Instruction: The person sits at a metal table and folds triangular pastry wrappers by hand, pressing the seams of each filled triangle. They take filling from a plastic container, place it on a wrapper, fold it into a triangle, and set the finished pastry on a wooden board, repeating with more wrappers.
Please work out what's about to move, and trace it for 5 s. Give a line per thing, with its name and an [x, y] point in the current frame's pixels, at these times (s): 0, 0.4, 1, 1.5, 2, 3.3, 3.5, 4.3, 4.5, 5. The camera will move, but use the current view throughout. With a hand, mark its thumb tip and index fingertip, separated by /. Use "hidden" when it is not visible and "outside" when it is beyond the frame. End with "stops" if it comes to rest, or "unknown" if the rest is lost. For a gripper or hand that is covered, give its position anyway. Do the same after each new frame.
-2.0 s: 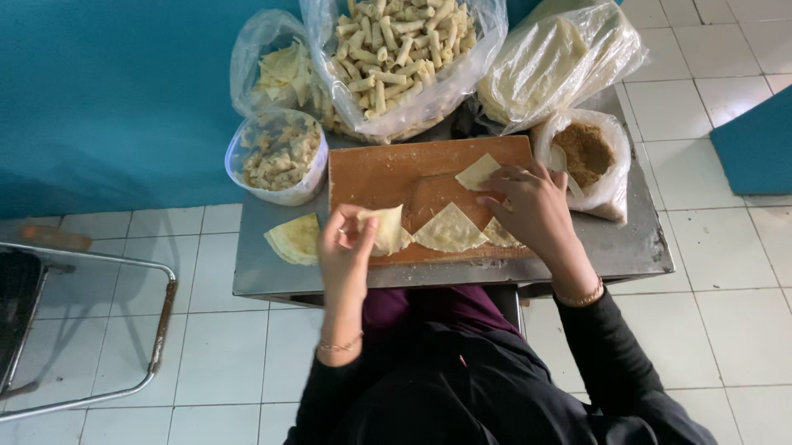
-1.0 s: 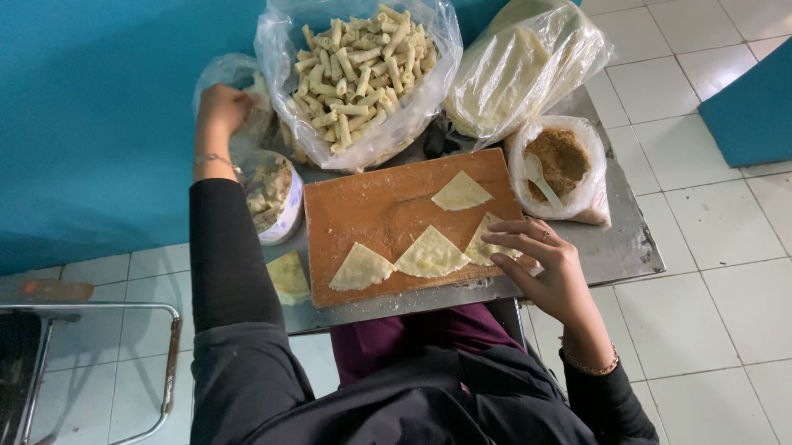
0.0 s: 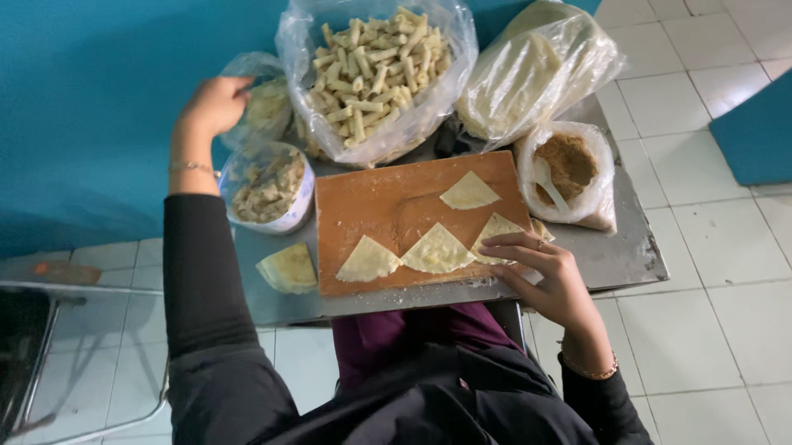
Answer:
stack of yellow pastry wrappers: [288, 269] [288, 269] [291, 265] [456, 276] [457, 275] [432, 273] [420, 267] [325, 257] [371, 278] [409, 308]
thin triangular pastry wrapper: hidden hidden hidden hidden hidden [476, 257] [496, 237] [419, 179] [401, 223] [425, 283]
left hand: [255, 87]/[262, 67] [286, 278]/[268, 250] [295, 256]/[273, 249] [448, 293]/[439, 260] [462, 304]/[457, 296] [412, 276]/[411, 278] [390, 275]/[388, 278] [304, 258]/[300, 259] [356, 260]/[364, 255] [417, 282]/[410, 264]
right hand: [496, 271]/[488, 251] [511, 269]/[500, 251] [462, 292]/[456, 279] [471, 280]/[477, 269] [469, 290]/[471, 277] [507, 243]/[486, 237] [531, 231]/[509, 220] [430, 165]/[423, 135] [424, 220]/[428, 214] [441, 304]/[448, 283]

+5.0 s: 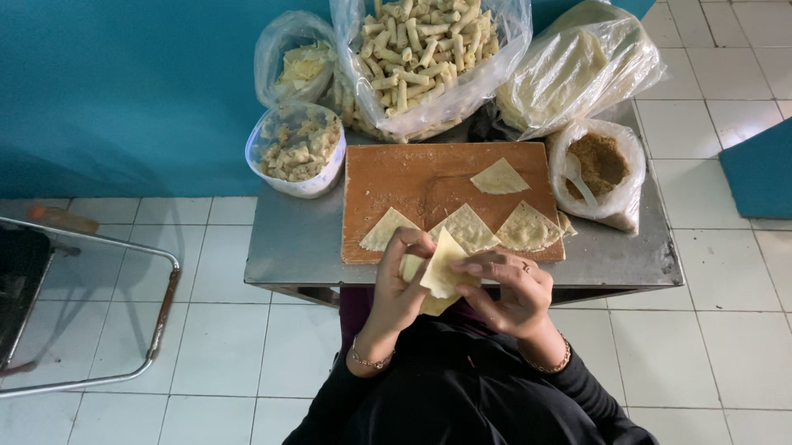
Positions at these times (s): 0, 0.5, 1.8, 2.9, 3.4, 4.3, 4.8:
stack of yellow pastry wrappers: [427, 284] [425, 281] [422, 263] [429, 268] [431, 267] [414, 272] hidden
thin triangular pastry wrapper: [443, 263] [445, 252] [456, 239] [450, 252] [453, 252] [448, 252] [446, 259]
left hand: [433, 263]/[429, 245] [432, 258]/[428, 242] [449, 253]/[442, 247] [447, 266]/[438, 266] [458, 262]/[444, 270] [430, 249]/[429, 259] [450, 259]/[443, 264]
right hand: [457, 285]/[469, 264] [443, 285]/[448, 269] [473, 250]/[476, 242] [460, 262]/[462, 251] [466, 255]/[470, 247] [490, 243]/[488, 243] [452, 259]/[459, 248]

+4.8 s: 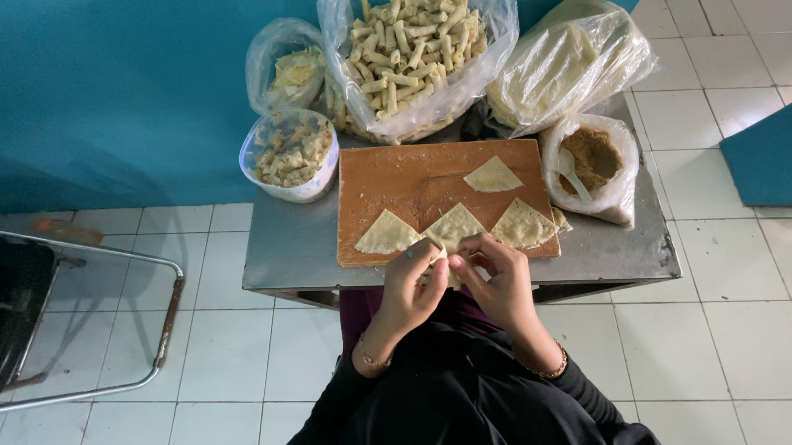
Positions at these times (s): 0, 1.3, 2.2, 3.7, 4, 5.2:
stack of yellow pastry wrappers: hidden [418, 283] [408, 282] hidden hidden [305, 236]
thin triangular pastry wrapper: [443, 258] [431, 259] [414, 251] [423, 212] [420, 182] [405, 187]
torn scrap of pastry wrapper: hidden [463, 262] hidden [511, 243] [506, 244] hidden
left hand: [447, 258]/[440, 264] [419, 246]/[419, 261] [389, 240]/[407, 236] [424, 194]/[422, 202] [404, 164]/[394, 173] [288, 201]/[288, 196]
right hand: [449, 258]/[456, 247] [472, 254]/[467, 244] [516, 226]/[516, 226] [523, 231]/[518, 227] [522, 233]/[517, 229] [288, 25]/outside

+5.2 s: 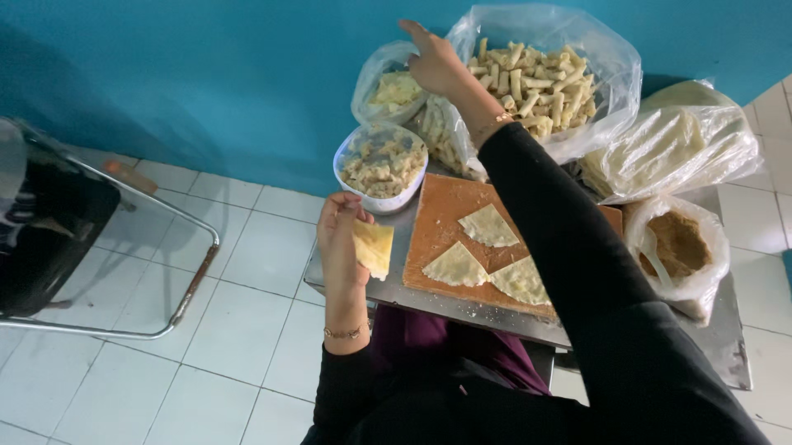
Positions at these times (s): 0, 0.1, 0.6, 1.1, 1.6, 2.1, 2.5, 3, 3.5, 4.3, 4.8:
left hand: [355, 207]/[355, 202] [361, 214]/[358, 202] [363, 225]/[360, 212] [376, 222]/[367, 207] [326, 157]/[322, 156] [335, 168]/[334, 146] [342, 165]/[338, 145] [345, 167]/[342, 146] [339, 162]/[339, 155] [439, 285]/[443, 268] [444, 289]/[447, 272]
right hand: [399, 46]/[387, 3] [399, 51]/[379, 30] [452, 175]/[445, 162] [429, 72]/[384, 23] [408, 146]/[398, 111] [435, 185]/[406, 163] [428, 202]/[405, 186] [426, 207]/[408, 190] [469, 239]/[461, 200] [473, 274]/[459, 243] [457, 296]/[453, 267]

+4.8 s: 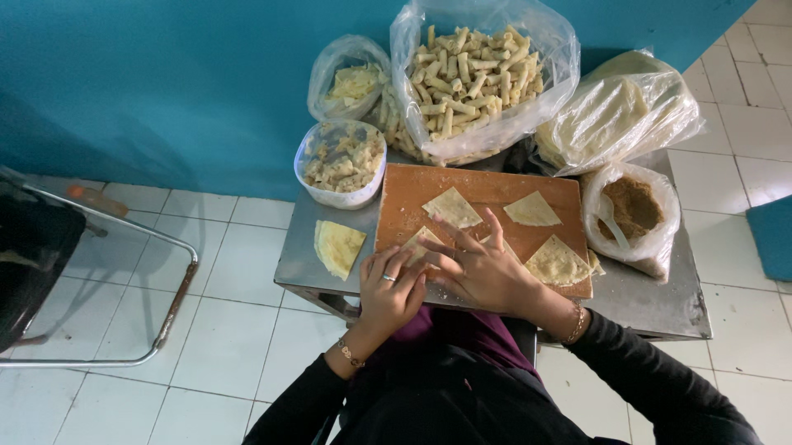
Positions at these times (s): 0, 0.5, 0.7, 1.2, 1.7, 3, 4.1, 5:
left hand: [421, 277]/[422, 260] [420, 277]/[424, 259] [416, 276]/[417, 261] [434, 279]/[433, 265] [477, 293]/[485, 265] [518, 302]/[519, 268] [538, 304]/[546, 277] [535, 305]/[545, 276]
right hand: [434, 282]/[427, 254] [434, 274]/[432, 241] [429, 289]/[423, 259] [488, 257]/[477, 221] [511, 274]/[503, 246] [571, 278]/[556, 244] [548, 283]/[547, 248] [556, 271]/[550, 239]

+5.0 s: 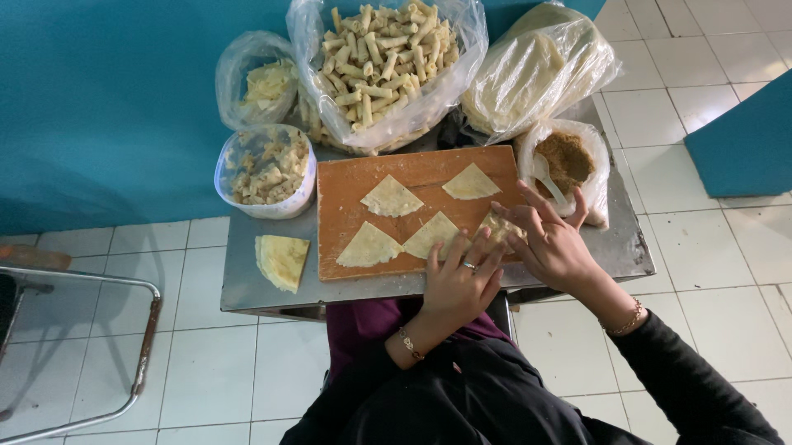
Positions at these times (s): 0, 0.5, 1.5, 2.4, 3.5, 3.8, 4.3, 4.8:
left hand: [498, 272]/[502, 242] [499, 272]/[503, 242] [499, 271]/[503, 241] [499, 271]/[503, 243] [495, 268]/[497, 247] [480, 236]/[477, 223] [480, 216]/[471, 194] [477, 215]/[474, 195]
right hand: [512, 235]/[501, 205] [525, 224]/[516, 198] [517, 242]/[517, 211] [509, 257]/[502, 217] [506, 231]/[500, 189] [505, 177]/[484, 154] [483, 207]/[479, 172] [493, 190]/[486, 164]

